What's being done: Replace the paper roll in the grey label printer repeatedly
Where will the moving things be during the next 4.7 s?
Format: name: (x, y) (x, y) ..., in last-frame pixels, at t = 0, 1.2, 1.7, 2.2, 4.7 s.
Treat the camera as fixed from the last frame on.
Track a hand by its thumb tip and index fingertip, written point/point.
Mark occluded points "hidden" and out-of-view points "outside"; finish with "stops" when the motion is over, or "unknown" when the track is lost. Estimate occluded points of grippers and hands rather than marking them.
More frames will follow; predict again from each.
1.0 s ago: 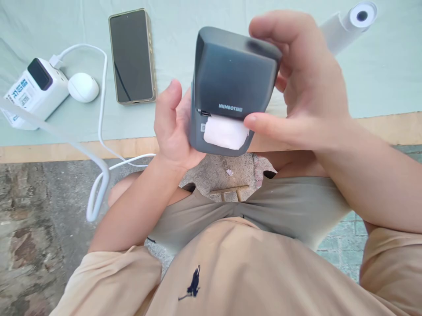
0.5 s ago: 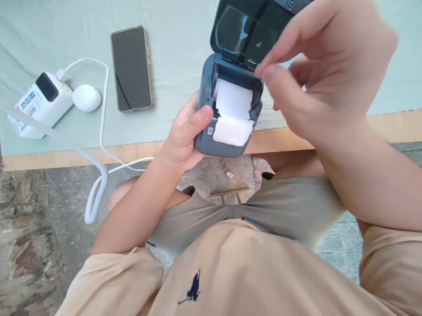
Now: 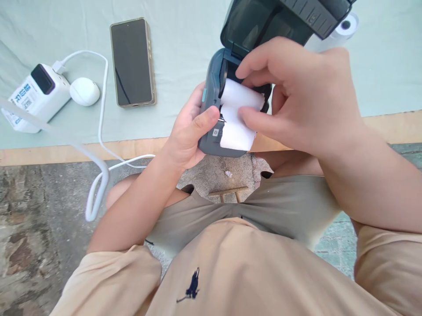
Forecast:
grey label printer: (236, 98) (215, 92) (216, 93) (221, 93) (224, 95)
thin paper roll with black ribbed core: (241, 100) (267, 86) stops
thick white paper roll: (340, 31) (324, 38) hidden hidden (224, 135)
left hand: (220, 97)/(230, 82) (181, 76)/(218, 90) (187, 80)/(218, 85) (205, 86)/(216, 83) (218, 130)/(203, 72)
right hand: (246, 114)/(241, 81) (320, 47)/outside unknown

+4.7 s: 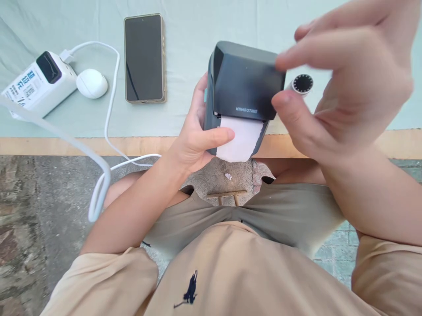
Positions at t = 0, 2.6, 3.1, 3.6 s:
grey label printer: (243, 98) (241, 87) (227, 91) (239, 89)
thick white paper roll: (239, 139) (240, 139) (227, 138) (233, 129)
left hand: (235, 134)/(221, 74) (178, 102)/(211, 96) (172, 75)/(228, 72) (191, 68)/(237, 68)
right hand: (273, 108)/(264, 74) (269, 126)/(255, 99) (258, 120)/(244, 103) (254, 110)/(239, 66)

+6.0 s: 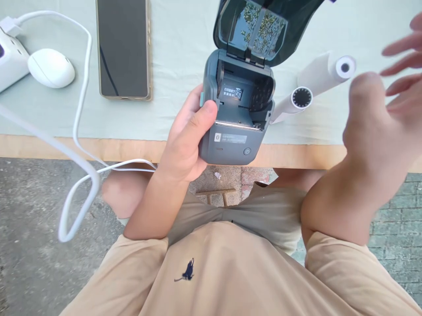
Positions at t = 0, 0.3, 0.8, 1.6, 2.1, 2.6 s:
thin paper roll with black ribbed core: (292, 104) (291, 99) (254, 88) (238, 116) (230, 148) (230, 151)
left hand: (212, 90)/(230, 74) (212, 87)/(230, 78) (214, 92)/(223, 80) (230, 131)/(221, 86) (209, 123)/(214, 79) (190, 96)/(217, 108)
right hand: (334, 91)/(366, 40) (274, 116)/(287, 82) (270, 109)/(264, 87) unknown

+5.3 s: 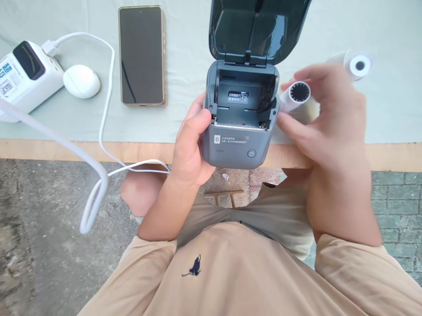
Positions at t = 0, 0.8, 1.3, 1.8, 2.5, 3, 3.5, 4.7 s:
grey label printer: (241, 104) (246, 105) (244, 111) (245, 106) (245, 105) (250, 106) (245, 112) (247, 115)
thick white paper roll: (351, 66) (381, 69) (264, 89) (247, 108) (245, 121) (245, 147) (243, 159) (240, 160)
left hand: (207, 102)/(225, 93) (198, 110)/(224, 88) (225, 103)/(226, 91) (218, 104)/(223, 88) (239, 136)/(222, 84) (242, 143)/(217, 82) (239, 121)/(238, 93) (209, 97)/(232, 106)
right hand: (280, 118)/(290, 80) (400, 55)/(395, 23) (264, 104)/(269, 80) (264, 124)/(261, 120) unknown

